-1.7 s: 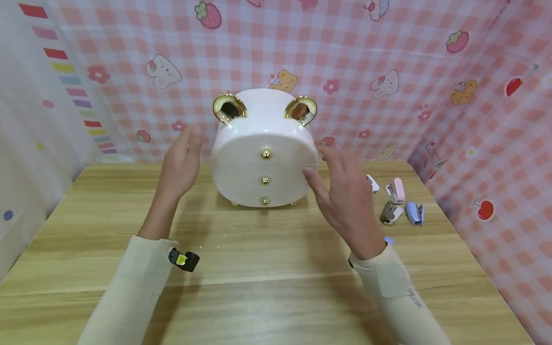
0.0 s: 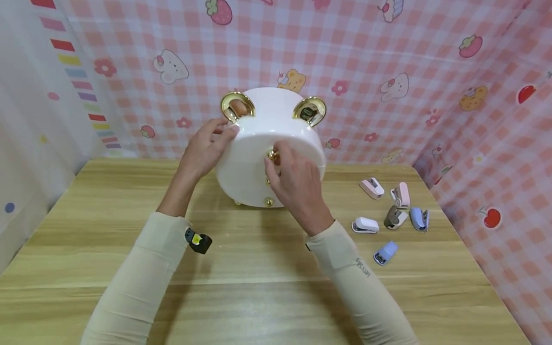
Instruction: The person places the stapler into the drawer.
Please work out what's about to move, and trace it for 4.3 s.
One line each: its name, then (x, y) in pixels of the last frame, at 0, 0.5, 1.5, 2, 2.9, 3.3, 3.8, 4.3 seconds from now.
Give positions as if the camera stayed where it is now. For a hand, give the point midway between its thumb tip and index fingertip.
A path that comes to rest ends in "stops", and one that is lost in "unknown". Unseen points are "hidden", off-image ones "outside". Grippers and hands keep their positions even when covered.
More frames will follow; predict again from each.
white top drawer with gold knob: (271, 150) (271, 151) (273, 162) (272, 170) (272, 177) stops
right hand: (270, 157) (269, 157) (274, 174) (274, 185) (273, 196) (273, 197) (276, 194) (313, 178)

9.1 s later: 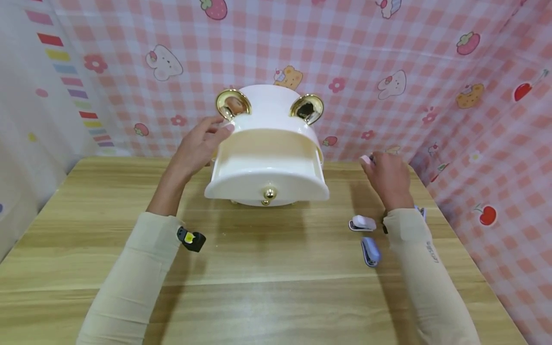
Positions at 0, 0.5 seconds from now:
white and pink mini stapler: (367, 160) (360, 147)
right hand: (363, 164) (356, 152)

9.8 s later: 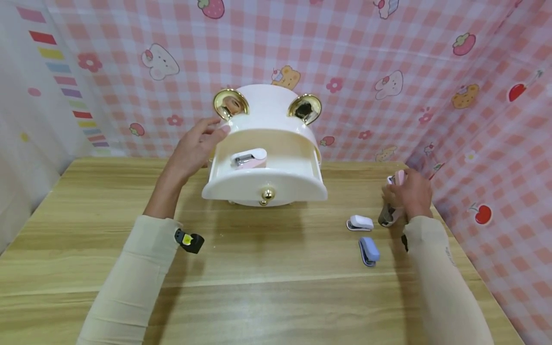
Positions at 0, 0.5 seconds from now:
pink mini stapler: (397, 179) (396, 164)
right hand: (388, 180) (387, 164)

